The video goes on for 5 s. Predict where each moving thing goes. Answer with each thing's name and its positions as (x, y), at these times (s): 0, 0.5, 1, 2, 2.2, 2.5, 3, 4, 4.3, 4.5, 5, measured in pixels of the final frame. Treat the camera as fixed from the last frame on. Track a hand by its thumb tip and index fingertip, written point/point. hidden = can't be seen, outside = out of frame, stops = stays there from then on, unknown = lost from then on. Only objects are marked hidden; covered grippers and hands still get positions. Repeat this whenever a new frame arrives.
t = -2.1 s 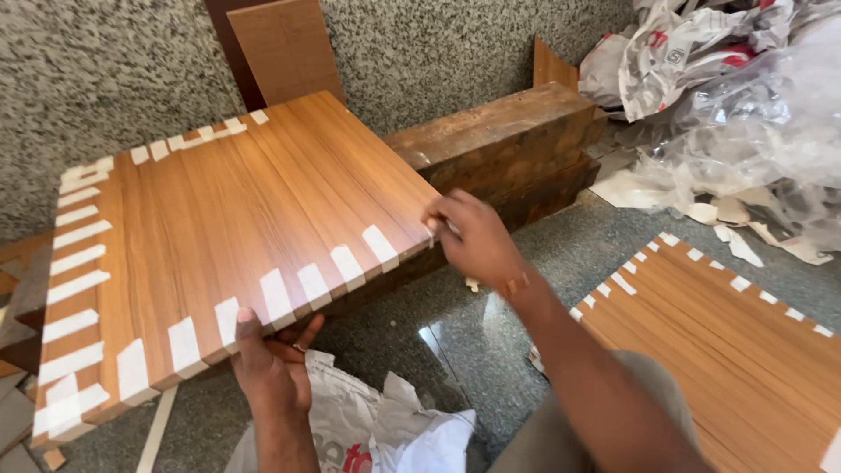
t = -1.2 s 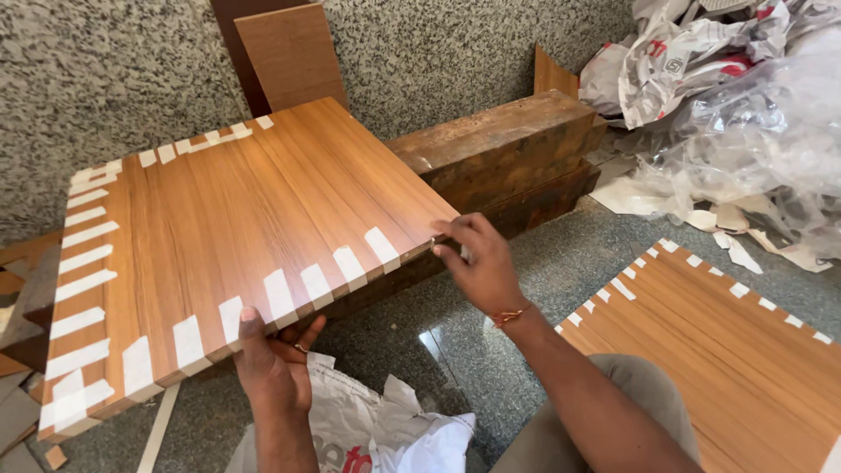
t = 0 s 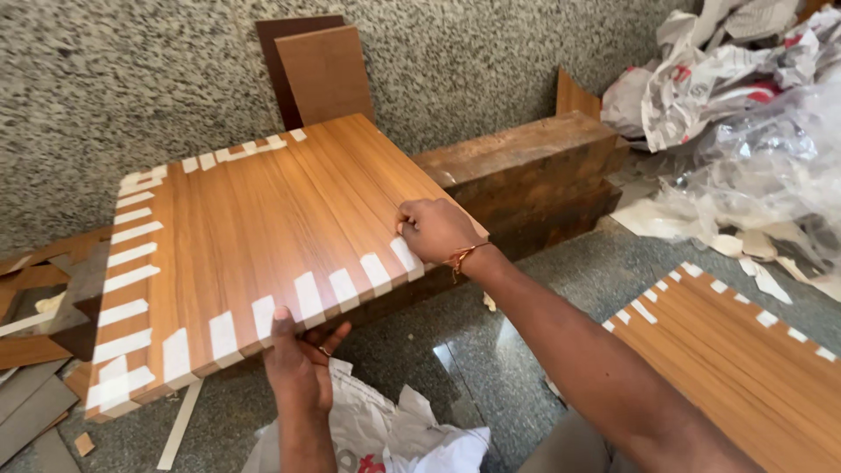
wooden panel with taped edges: (273, 246) (273, 242) (275, 242) (270, 241) (274, 241) (274, 242) (274, 244) (278, 243) (288, 248) (298, 248) (312, 237)
crumpled masking tape wad: hidden hidden (415, 229) (399, 337) (412, 256) (379, 239) (391, 242) (385, 366) (451, 253) (446, 246) (448, 244)
white masking tape strip: (406, 256) (406, 256) (406, 258) (400, 337) hidden hidden hidden hidden hidden hidden hidden
white masking tape strip: (376, 272) (376, 272) (376, 272) (376, 272) (376, 272) (376, 272) (374, 273) (385, 366) hidden hidden hidden
left hand: (279, 309)/(293, 295) (277, 309)/(284, 293) (277, 309)/(282, 291) (272, 308)/(284, 291) (274, 308)/(286, 291) (273, 308)/(285, 291) (274, 310)/(285, 293) (274, 314)/(288, 298) (322, 321)/(347, 341) (362, 308)/(362, 308) (381, 267)/(383, 268)
right hand: (401, 223)/(399, 221) (401, 232)/(402, 233) (400, 237)/(401, 233) (396, 354)/(420, 359) (390, 268)/(408, 262) (365, 251)/(366, 246) (377, 252)/(374, 247) (392, 375)/(398, 376) (440, 271)/(462, 272) (444, 263)/(445, 255) (437, 286)/(444, 264)

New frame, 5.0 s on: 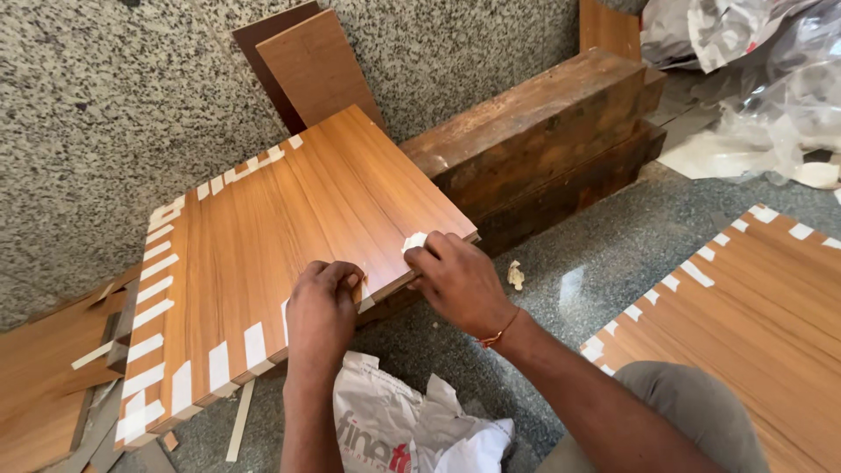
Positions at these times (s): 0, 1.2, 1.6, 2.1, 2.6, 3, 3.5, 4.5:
left hand: (350, 276)/(354, 275) (370, 343)/(378, 330) (367, 339)/(372, 323) (383, 304)/(386, 303) (393, 295)/(396, 286) (394, 295)/(391, 289) (392, 299)/(393, 294) (389, 305)/(386, 294)

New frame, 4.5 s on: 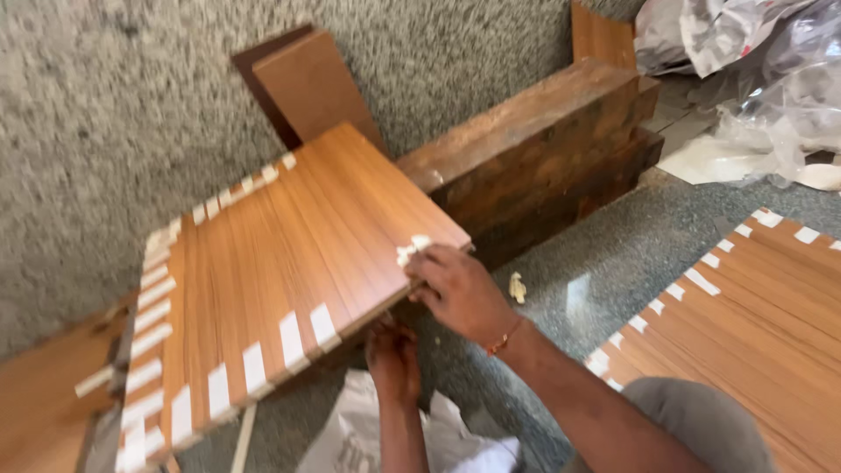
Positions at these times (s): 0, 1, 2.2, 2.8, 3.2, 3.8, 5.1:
wooden panel with taped edges: (289, 273) (285, 272) (255, 284) (255, 284) (255, 284) (255, 284) (272, 266)
crumpled masking tape wad: (411, 251) (413, 245) (363, 355) (367, 387) (370, 411) (354, 392) hidden
left hand: (389, 317)/(385, 306) (386, 320)/(380, 310) (365, 386)/(359, 361) (386, 393)/(374, 371) (357, 398)/(371, 394) (330, 395)/(332, 381) (316, 301)/(313, 301)
right hand: (412, 288)/(407, 265) (421, 277)/(408, 260) (392, 300)/(368, 317) (381, 355)/(343, 323) (374, 395)/(357, 376) (372, 420)/(353, 414) (406, 286)/(369, 242)

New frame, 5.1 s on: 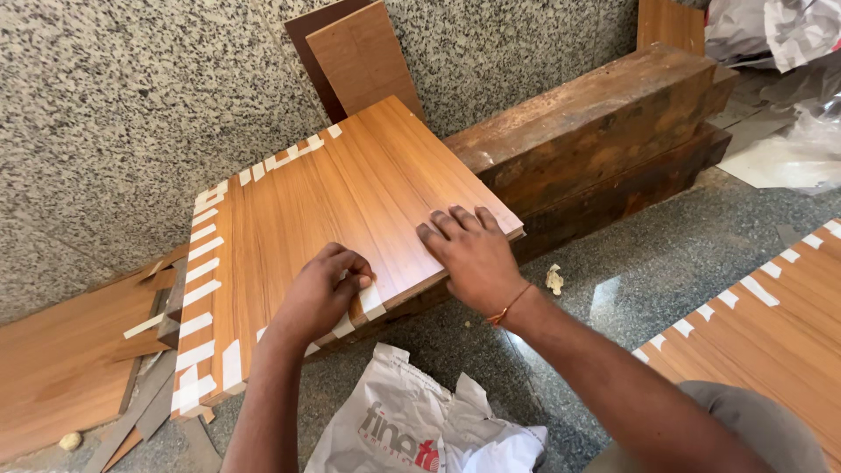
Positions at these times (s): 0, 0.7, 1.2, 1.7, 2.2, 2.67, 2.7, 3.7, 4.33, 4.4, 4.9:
white masking tape strip: (371, 300) (371, 300) (372, 298) (380, 306) (387, 323) hidden hidden hidden hidden hidden hidden
left hand: (368, 279)/(364, 279) (362, 281)/(361, 278) (354, 279)/(354, 267) (361, 298)/(372, 291) (393, 352)/(399, 338) (401, 342)/(397, 329) (409, 345)/(402, 331) (338, 278)/(336, 279) (334, 271)/(337, 273) (336, 274)/(337, 277) (338, 368)/(346, 356)

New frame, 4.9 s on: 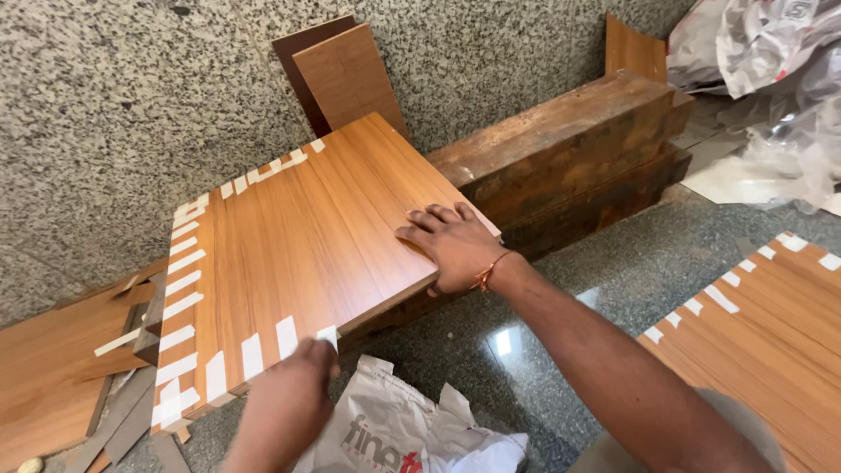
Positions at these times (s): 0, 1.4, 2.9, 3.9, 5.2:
crumpled masking tape wad: hidden (313, 403) (274, 313) (260, 308) (347, 385)
white masking tape strip: (286, 336) (286, 336) (286, 336) (277, 342) (334, 391)
left hand: (322, 380)/(330, 368) (308, 415)/(292, 420) (281, 325)/(290, 312) (288, 322)/(289, 311) (348, 391)/(339, 374)

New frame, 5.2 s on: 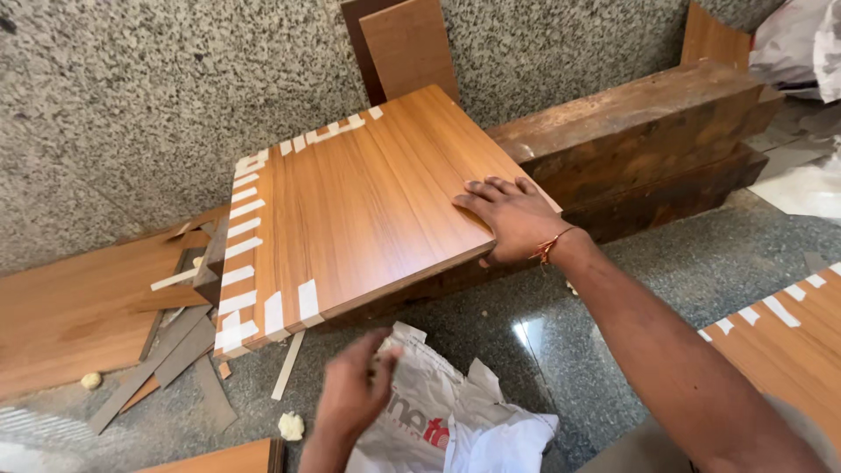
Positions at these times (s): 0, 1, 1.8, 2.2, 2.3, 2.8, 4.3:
left hand: (390, 354)/(382, 338) (312, 286)/(309, 285) (298, 292)/(300, 283) (309, 288)/(308, 283) (305, 285)/(304, 282) (309, 289)/(308, 287) (320, 348)/(321, 336)

